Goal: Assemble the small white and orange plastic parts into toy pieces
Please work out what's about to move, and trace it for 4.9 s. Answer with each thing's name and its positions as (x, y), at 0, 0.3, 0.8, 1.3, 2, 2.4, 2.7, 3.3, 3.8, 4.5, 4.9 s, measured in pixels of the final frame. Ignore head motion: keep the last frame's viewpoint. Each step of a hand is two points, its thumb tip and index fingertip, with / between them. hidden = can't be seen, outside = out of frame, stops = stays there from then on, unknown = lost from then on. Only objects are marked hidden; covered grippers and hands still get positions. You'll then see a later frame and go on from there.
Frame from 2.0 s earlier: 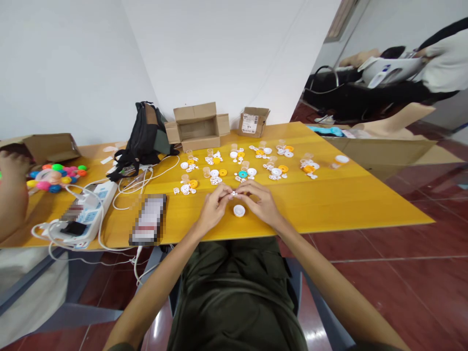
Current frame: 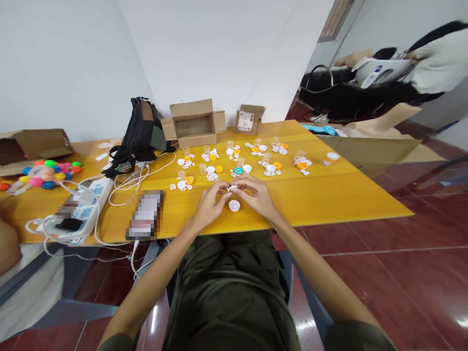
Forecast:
small white patterned toy insert: (233, 188) (240, 186) (238, 201) (234, 204) (235, 205) (235, 205) (235, 205) (234, 205) (224, 195) (225, 199) (224, 199)
left hand: (230, 193)/(231, 189) (236, 211)/(231, 196) (238, 213)/(234, 207) (238, 213)/(235, 210) (239, 214)/(237, 208) (238, 213)/(237, 208) (239, 213)/(237, 209) (237, 212)/(235, 209) (234, 203)/(231, 193) (235, 204)/(231, 197) (237, 203)/(232, 198)
right hand: (232, 189)/(229, 188) (238, 189)/(239, 186) (236, 202)/(235, 203) (236, 205)/(230, 208) (236, 202)/(232, 208) (234, 201)/(234, 209) (235, 203)/(235, 211) (233, 203)/(232, 206) (233, 199)/(230, 195) (235, 201)/(232, 196) (233, 205)/(232, 196)

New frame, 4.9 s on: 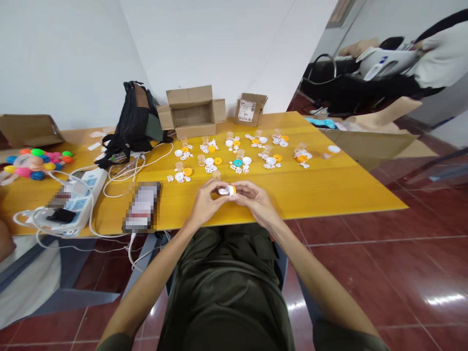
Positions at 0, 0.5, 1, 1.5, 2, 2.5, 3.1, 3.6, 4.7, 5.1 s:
small white patterned toy insert: (223, 191) (224, 193) (226, 193) (225, 191) (226, 192) (226, 193) (226, 191) (227, 194) (231, 180) (227, 185)
round white and orange toy base: (232, 191) (232, 193) (234, 193) (233, 191) (233, 192) (234, 192) (234, 191) (235, 194) (238, 183) (234, 187)
clear plastic cover: (216, 175) (216, 175) (216, 175) (216, 175) (216, 175) (216, 175) (216, 175) (216, 175) (221, 179) (224, 185)
left hand: (236, 195)/(230, 190) (237, 198)/(232, 190) (238, 200)/(233, 191) (237, 196)/(231, 191) (238, 199)/(234, 191) (239, 198)/(233, 191) (238, 197)/(233, 191) (238, 202)/(236, 192) (219, 179)/(215, 176) (228, 188)/(225, 183)
right hand: (232, 197)/(230, 188) (234, 193)/(230, 189) (235, 189)/(231, 198) (234, 197)/(232, 189) (236, 193)/(231, 192) (237, 191)/(231, 194) (234, 195)/(232, 189) (237, 192)/(231, 197) (237, 186)/(237, 180) (231, 194)/(232, 184)

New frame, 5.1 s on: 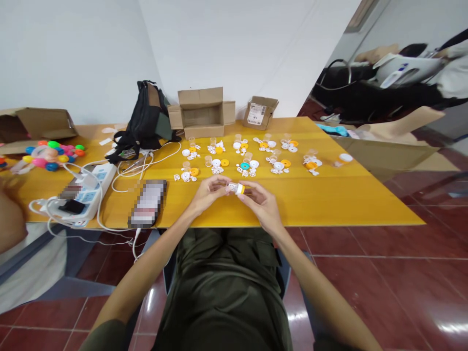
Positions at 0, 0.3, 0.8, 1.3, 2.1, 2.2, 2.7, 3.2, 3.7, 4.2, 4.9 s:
round white and orange toy base: (240, 189) (240, 191) (239, 195) (239, 195) (242, 195) (242, 195) (242, 194) (238, 199) (239, 196) (237, 191) (230, 195)
clear plastic cover: (230, 186) (232, 188) (232, 191) (232, 191) (233, 193) (233, 194) (233, 193) (231, 196) (231, 193) (230, 194) (238, 195)
left hand: (234, 190)/(230, 185) (235, 191)/(231, 186) (236, 191)/(230, 191) (237, 191)/(233, 191) (239, 195)/(234, 193) (239, 195)/(234, 193) (239, 197)/(235, 192) (235, 187)/(228, 200) (237, 192)/(233, 193) (239, 200)/(235, 191) (237, 202)/(238, 192)
right hand: (237, 196)/(238, 186) (234, 198)/(237, 186) (235, 199)/(235, 192) (233, 200)/(238, 192) (234, 201)/(240, 193) (234, 201)/(240, 192) (236, 199)/(239, 194) (236, 203)/(234, 199) (231, 202)/(235, 194) stops

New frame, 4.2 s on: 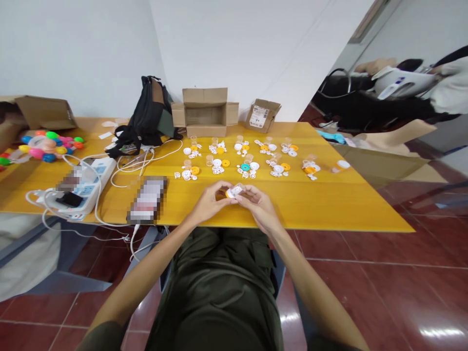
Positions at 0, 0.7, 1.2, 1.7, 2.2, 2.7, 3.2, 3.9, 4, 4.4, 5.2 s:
clear plastic cover: (230, 194) (238, 195) (238, 195) (237, 196) (238, 193) (236, 195) (238, 191) stops
left hand: (239, 200)/(235, 191) (237, 202)/(238, 192) (239, 202)/(240, 194) (238, 197)/(240, 198) (238, 199)/(236, 191) (237, 195)/(235, 201) (237, 197)/(237, 190) stops
right hand: (234, 197)/(234, 192) (240, 198)/(236, 195) (241, 198)/(235, 198) (243, 201)/(233, 201) (239, 196)/(237, 198) (251, 199)/(230, 197) (237, 196)/(233, 196) (235, 201)/(235, 190) (238, 196)/(237, 195) stops

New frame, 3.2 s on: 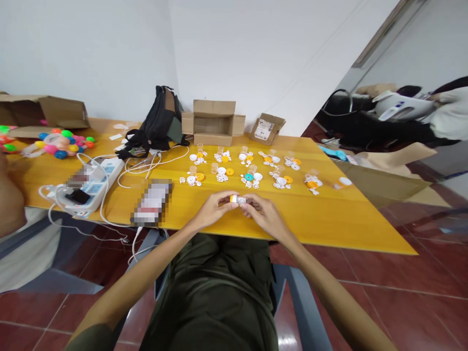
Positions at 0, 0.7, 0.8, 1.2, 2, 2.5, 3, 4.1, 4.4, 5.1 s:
right hand: (240, 205)/(236, 204) (238, 210)/(238, 198) (241, 205)/(240, 204) (244, 206)/(239, 203) (243, 207)/(240, 199) (240, 210)/(239, 201) (239, 210)/(240, 202) (241, 208)/(245, 211) (240, 207)/(246, 212) (241, 200)/(247, 216)

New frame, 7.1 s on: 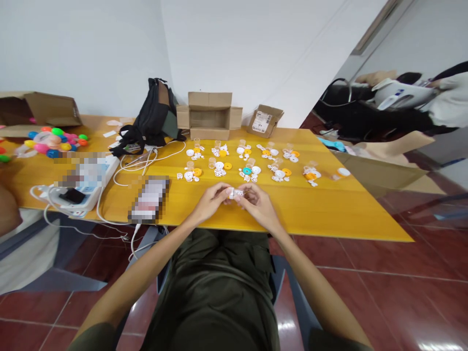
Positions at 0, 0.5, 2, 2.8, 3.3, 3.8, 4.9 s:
left hand: (235, 189)/(234, 194) (235, 192)/(234, 191) (235, 189)/(230, 193) (232, 186)/(227, 192) (231, 188)/(229, 187) stops
right hand: (231, 197)/(237, 194) (233, 195)/(235, 195) (231, 200)/(230, 195) (230, 201)/(228, 192) (227, 196)/(232, 185) (228, 201)/(223, 186) (230, 196)/(226, 188)

